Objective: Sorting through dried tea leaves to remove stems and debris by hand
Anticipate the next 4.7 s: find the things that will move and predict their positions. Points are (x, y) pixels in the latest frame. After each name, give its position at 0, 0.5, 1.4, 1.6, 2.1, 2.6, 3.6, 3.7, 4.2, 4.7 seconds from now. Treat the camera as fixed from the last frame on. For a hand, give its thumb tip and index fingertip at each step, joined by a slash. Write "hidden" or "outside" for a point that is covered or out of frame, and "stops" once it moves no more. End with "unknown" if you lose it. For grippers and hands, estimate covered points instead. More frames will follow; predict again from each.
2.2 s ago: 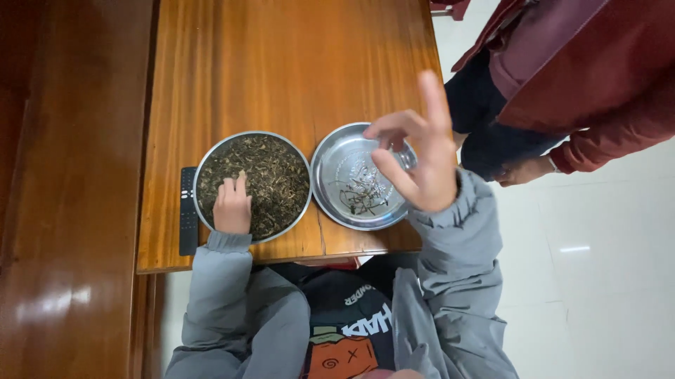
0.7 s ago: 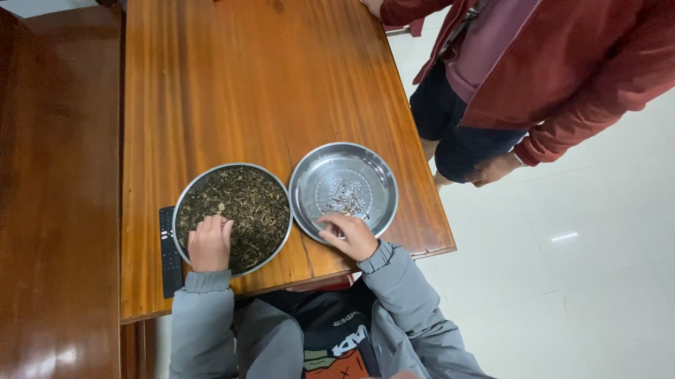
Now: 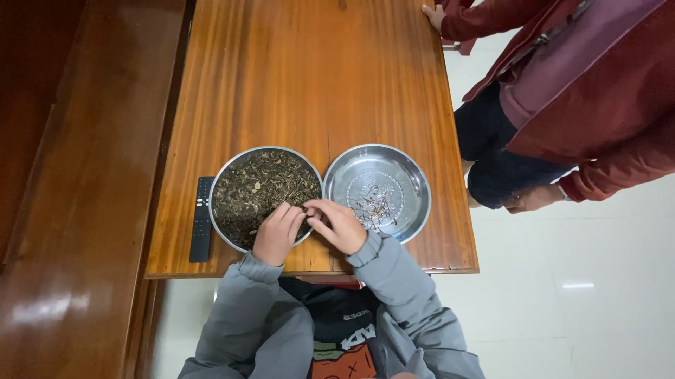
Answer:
dried tea stem: (304, 212) (303, 206) (364, 187) hidden hidden hidden hidden hidden hidden hidden
left hand: (306, 216)/(301, 216) (308, 209)/(303, 213) (360, 189)/(364, 188) (363, 198)/(365, 191) (308, 210)/(303, 196) (271, 211)/(258, 210) (267, 211)/(263, 211) (267, 212)/(263, 210) (264, 214)/(264, 212) (264, 205)/(261, 211)
right hand: (310, 218)/(305, 206) (310, 210)/(300, 203) (370, 184)/(368, 186) (378, 194)/(379, 194) (362, 112)/(356, 87) (339, 99)/(341, 70) (396, 223)/(398, 216) (385, 228)/(386, 218) (361, 233)/(362, 225) (350, 111)/(357, 76)

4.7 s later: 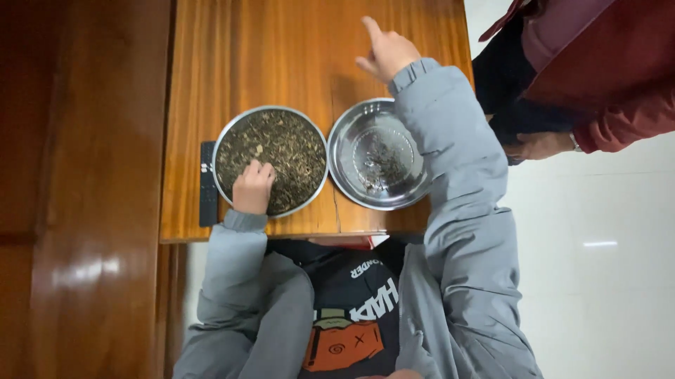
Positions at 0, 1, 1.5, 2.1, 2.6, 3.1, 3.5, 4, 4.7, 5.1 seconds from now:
left hand: (269, 167)/(267, 174) (279, 175)/(274, 169) (282, 175)/(273, 176) (282, 196)/(259, 175) (291, 184)/(269, 148) (291, 170)/(278, 141) (288, 164)/(281, 160) stops
right hand: (358, 60)/(365, 16) (324, 188)/(322, 176) (291, 157)/(285, 144) (292, 164)/(290, 153) (298, 171)/(292, 156) (290, 161)/(285, 153) (294, 161)/(291, 155) stops

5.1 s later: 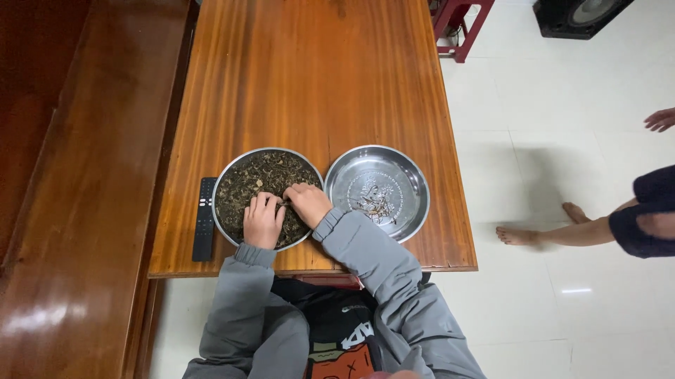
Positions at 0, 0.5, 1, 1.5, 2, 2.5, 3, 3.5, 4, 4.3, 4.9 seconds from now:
dried tea stem: hidden hidden hidden (287, 197) (289, 200) (294, 200) (361, 201) hidden hidden hidden hidden
left hand: (283, 208)/(278, 205) (278, 206)/(277, 202) (282, 204)/(279, 199) (286, 199)/(284, 200) (286, 202)/(286, 198) (291, 201)/(291, 201) (272, 199)/(267, 197) (286, 197)/(277, 185) (279, 197)/(275, 192) (284, 208)/(272, 201) (282, 207)/(276, 200)
right hand: (290, 198)/(290, 197) (291, 206)/(292, 196) (290, 208)/(292, 200) (284, 205)/(286, 195) (287, 203)/(287, 195) (295, 199)/(293, 198) (362, 203)/(362, 199) (365, 212)/(371, 207) (336, 212)/(337, 203) (295, 202)/(293, 182) (291, 191)/(288, 189)

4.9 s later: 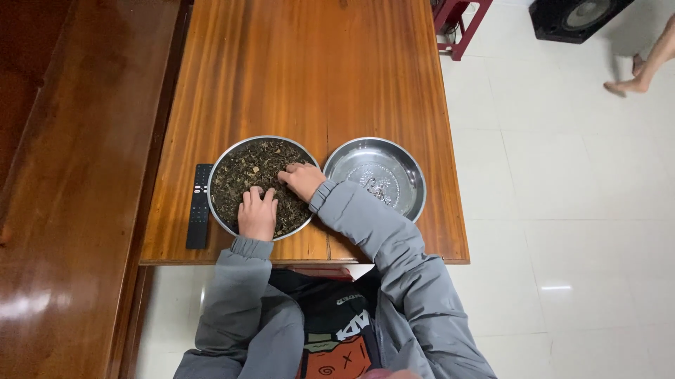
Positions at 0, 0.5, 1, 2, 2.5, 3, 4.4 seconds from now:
dried tea stem: hidden hidden hidden (272, 195) (271, 195) (263, 196) (365, 197)
left hand: (277, 199)/(271, 192) (277, 200)/(271, 196) (273, 200)/(268, 188) (270, 200)/(269, 194) (268, 196)/(270, 198) (266, 195)/(262, 194) (363, 199)/(358, 200)
right hand: (287, 184)/(283, 181) (290, 185)/(286, 180) (285, 186)/(289, 184) (373, 201)/(373, 196) (382, 303)/(384, 300) (311, 237)/(308, 233) (367, 202)/(368, 200)

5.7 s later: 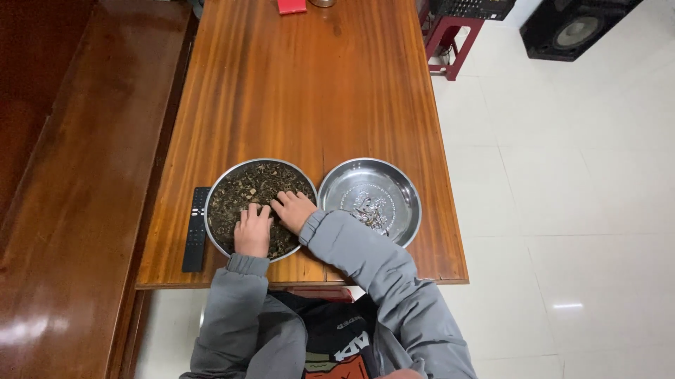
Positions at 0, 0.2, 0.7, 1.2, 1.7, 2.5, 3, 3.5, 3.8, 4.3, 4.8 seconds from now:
dried tea stem: hidden hidden hidden (271, 209) (275, 208) (311, 212) (361, 211) hidden hidden hidden hidden
left hand: (271, 219)/(266, 213) (273, 218)/(268, 214) (271, 216)/(270, 212) (272, 213)/(267, 203) (276, 212)/(271, 202) (313, 218)/(314, 212) (350, 217)/(352, 214) (358, 205)/(356, 197) (273, 210)/(275, 187) (267, 215)/(269, 199) (272, 208)/(271, 200)
right hand: (280, 218)/(274, 202) (281, 216)/(276, 201) (281, 214)/(282, 203) (273, 212)/(278, 206) (275, 210)/(278, 203) (309, 215)/(315, 216) (372, 211)/(369, 211) (377, 221)/(376, 215) (362, 221)/(360, 216) (348, 224)/(346, 219) (347, 226)/(346, 220)

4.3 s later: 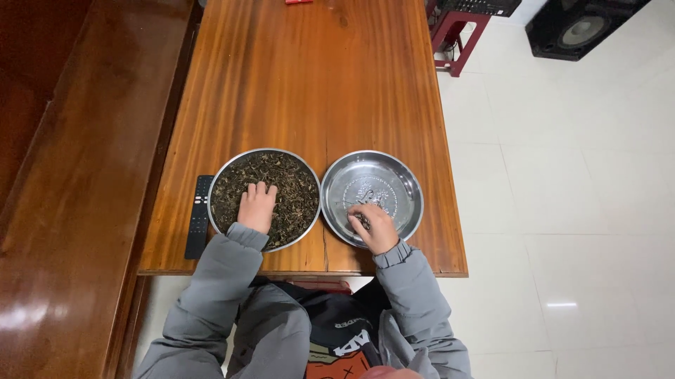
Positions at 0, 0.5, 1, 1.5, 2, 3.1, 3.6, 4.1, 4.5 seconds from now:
left hand: (269, 206)/(271, 191) (275, 200)/(273, 192) (280, 206)/(276, 194) (267, 206)/(274, 192) (272, 204)/(268, 196) (270, 199)/(268, 196) (272, 202)/(268, 189) (266, 234)/(259, 203) (262, 220)/(261, 204)

